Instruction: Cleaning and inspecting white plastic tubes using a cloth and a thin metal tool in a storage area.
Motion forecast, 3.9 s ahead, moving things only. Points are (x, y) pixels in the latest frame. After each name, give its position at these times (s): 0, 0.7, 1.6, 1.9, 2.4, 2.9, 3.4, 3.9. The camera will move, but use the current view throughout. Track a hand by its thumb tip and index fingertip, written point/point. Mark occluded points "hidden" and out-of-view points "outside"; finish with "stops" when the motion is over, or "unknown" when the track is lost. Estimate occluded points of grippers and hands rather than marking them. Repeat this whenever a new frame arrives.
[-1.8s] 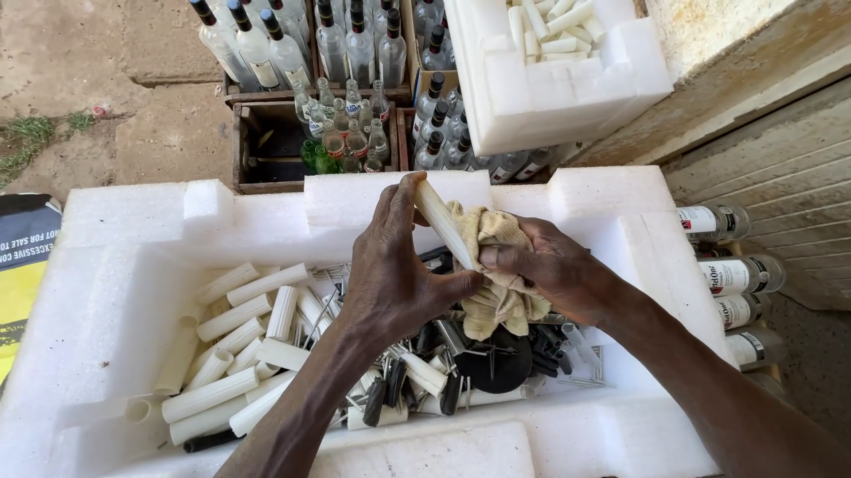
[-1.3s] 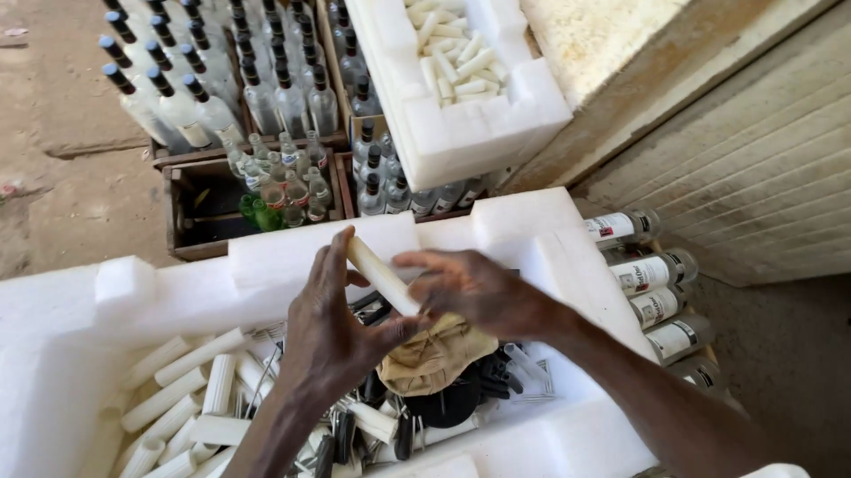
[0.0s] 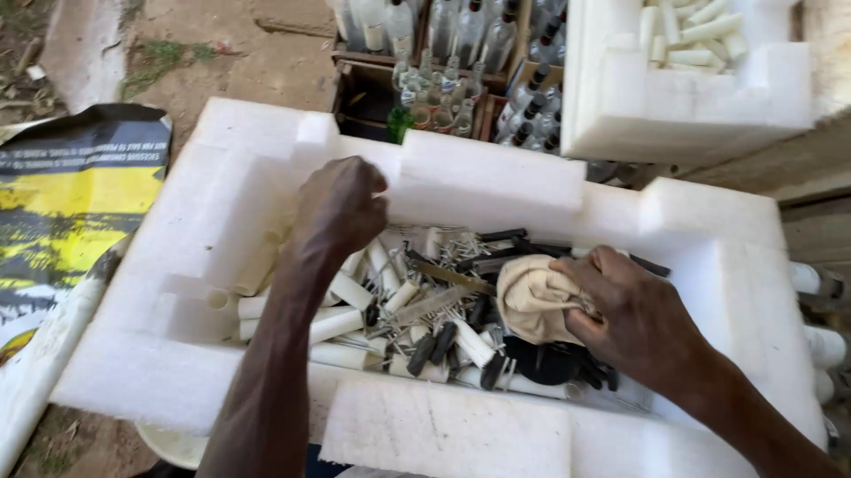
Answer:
beige cloth: (537, 300) (599, 292) (481, 218) (507, 208) (608, 150) (529, 195) (548, 177) (535, 196)
white ribbed plastic tube: hidden (413, 226) (505, 175) (517, 196) (537, 232) (484, 240) (498, 231) (497, 243)
left hand: (378, 210)/(381, 215) (418, 231)/(419, 216) (487, 161)/(515, 154) (496, 158)/(525, 178) (551, 197)/(561, 183) (504, 186)/(529, 167) (515, 175)/(537, 181) (515, 169)/(535, 190)
right hand: (575, 315)/(559, 261) (593, 288)/(592, 227) (451, 267)/(480, 192) (502, 224)/(512, 176) (592, 159)/(584, 133) (495, 249)/(520, 182) (518, 222)/(534, 180) (513, 226)/(521, 195)

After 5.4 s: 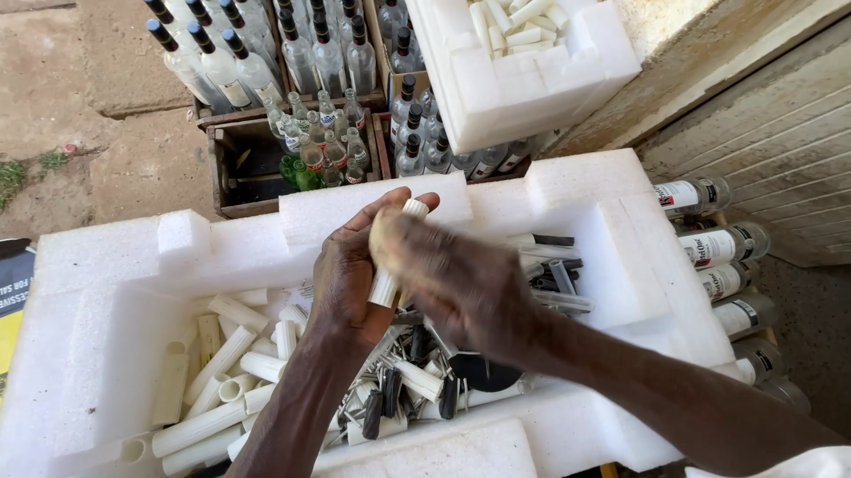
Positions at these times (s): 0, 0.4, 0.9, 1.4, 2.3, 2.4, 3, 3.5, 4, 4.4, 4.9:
beige cloth: (390, 239) (386, 293) (434, 246) (424, 234) (409, 289) (404, 300) (435, 250) (431, 239) (413, 270) (393, 275) (399, 267)
white ribbed plastic tube: (396, 255) (402, 233) (397, 259) (396, 265) (420, 234) (415, 237) (387, 250) (399, 265) (398, 247) (396, 230) (388, 244)
left hand: (395, 222)/(407, 195) (392, 211)/(403, 194) (396, 214)/(413, 198) (375, 202)/(416, 201) (351, 193)/(421, 192) (350, 193)/(414, 197) (385, 202)/(408, 186) (398, 217)/(424, 182) (397, 201)/(419, 188) (385, 204)/(414, 193) (384, 198)/(411, 191)
right hand: (401, 280)/(391, 248) (390, 318)/(377, 281) (425, 259)/(422, 213) (416, 258)/(403, 225) (406, 303)/(403, 240) (396, 335)/(389, 269) (420, 279)/(428, 218) (427, 267)/(423, 217) (408, 300)/(417, 254) (402, 297)/(386, 260) (395, 301)/(396, 248)

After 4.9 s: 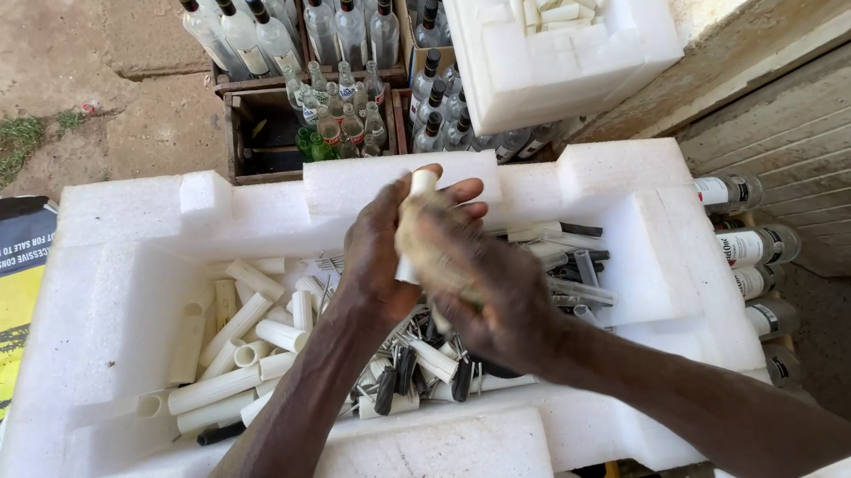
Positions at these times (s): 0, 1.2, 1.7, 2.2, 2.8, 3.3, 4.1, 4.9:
beige cloth: (431, 247) (444, 245) (495, 335) (482, 329) (560, 230) outside (471, 350) (478, 354)
white ribbed plastic tube: (416, 223) (412, 236) (400, 225) (422, 227) (505, 109) hidden hidden hidden
left hand: (415, 174)/(444, 169) (413, 172)/(471, 177) (395, 165)/(432, 171) (387, 158)/(422, 173) (393, 156)/(404, 145) (412, 173)/(417, 163) (198, 261)/(204, 240) (258, 292)/(243, 254)
right hand: (423, 282)/(431, 226) (439, 280)/(435, 231) (454, 279)/(428, 268) (428, 284)/(426, 285) (542, 153)/(526, 166) outside (439, 371)/(413, 324) (445, 377)/(421, 326)

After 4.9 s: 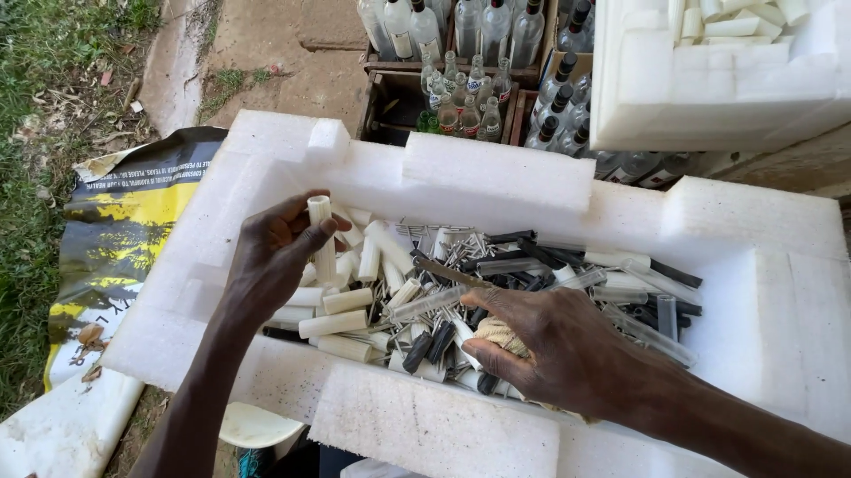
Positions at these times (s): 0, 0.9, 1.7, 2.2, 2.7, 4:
beige cloth: (503, 340) (437, 318) (416, 394) (448, 288) (475, 301) (418, 325)
white ribbed plastic tube: (322, 239) (420, 353) (436, 288) (426, 325) (425, 306) (433, 251)
left hand: (335, 225)/(334, 193) (421, 287)/(458, 268) (420, 298)/(440, 243) (417, 282)/(438, 256) (413, 275)/(433, 241) (413, 281)/(428, 242)
right hand: (464, 348)/(458, 297) (434, 360)/(418, 308) (416, 426)/(400, 384) (433, 331)/(420, 300) (457, 339)/(471, 248) (429, 354)/(418, 306)

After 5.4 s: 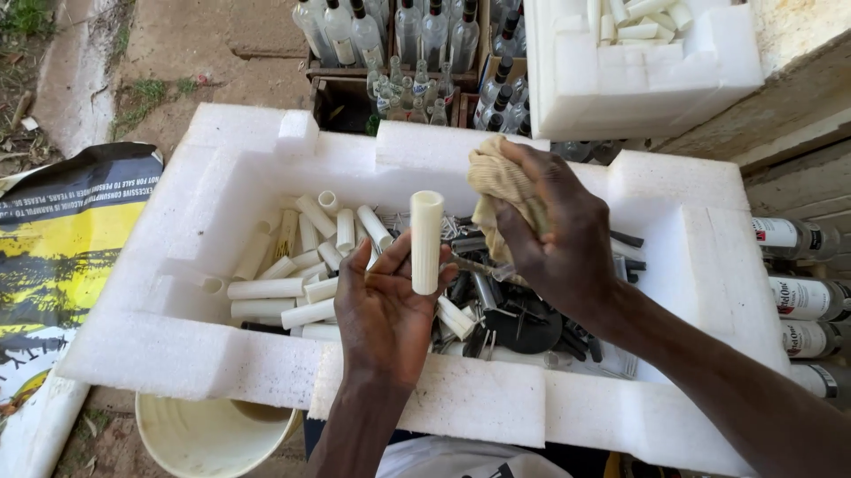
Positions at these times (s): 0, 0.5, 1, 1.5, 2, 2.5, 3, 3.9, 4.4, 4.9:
beige cloth: (503, 193) (480, 232) (430, 245) (449, 324) (488, 286) (488, 286) (443, 299) (515, 259) (453, 213) (448, 243)
white ribbed plastic tube: (425, 242) (408, 255) (413, 292) (391, 265) (428, 259) outside hidden hidden hidden hidden
left hand: (369, 241)/(420, 227) (388, 237)/(416, 235) (402, 248)/(427, 234) (371, 236)/(410, 237) (408, 253)/(415, 238) (414, 273)/(424, 253) (393, 263)/(402, 244) (400, 208)/(408, 187) (440, 174)/(452, 182) (480, 206)/(463, 206)
right hand: (495, 201)/(500, 149) (462, 248)/(470, 186) (418, 301)/(434, 214) (445, 349)/(420, 291) (453, 280)/(434, 230) outside (472, 347)/(451, 276) (523, 204)/(513, 165) (442, 231)/(446, 174) (438, 267)/(464, 199)

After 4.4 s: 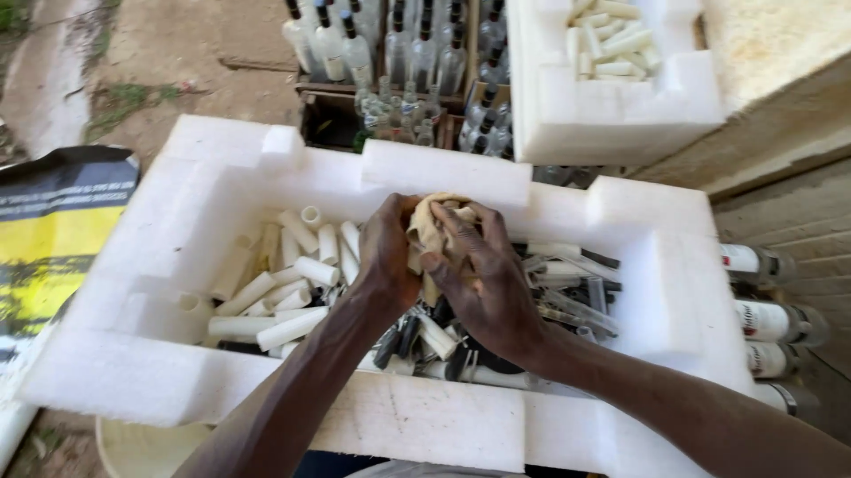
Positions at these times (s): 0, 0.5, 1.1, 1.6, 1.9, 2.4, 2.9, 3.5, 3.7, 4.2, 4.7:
beige cloth: (439, 236) (433, 264) (460, 319) (438, 321) (440, 290) (409, 319) (502, 312) (475, 329) (493, 307) (508, 330) (534, 307)
white ribbed plastic tube: hidden hidden hidden hidden hidden (433, 262) (426, 268) (463, 305) (472, 275) (475, 290) (505, 278)
large white foam box of parts: (410, 303) (410, 303) (420, 338) (409, 348) stops
left hand: (425, 196)/(437, 204) (464, 228)/(447, 227) (473, 239)/(473, 256) (450, 233)/(458, 263) (410, 223)/(447, 237) (403, 218)/(452, 233) (424, 229)/(442, 214) (468, 256)/(478, 220) (514, 307)/(468, 212) (503, 322)/(480, 216) (512, 334)/(482, 220)
right hand: (428, 252)/(433, 198) (422, 286)/(449, 221) outside/(404, 401) (423, 341)/(454, 239) (426, 338)/(429, 275) (421, 328)/(414, 291) (513, 280)/(501, 259) (455, 257)/(426, 283) (475, 247)/(444, 250) (484, 262)/(464, 279) (511, 250)/(476, 261)

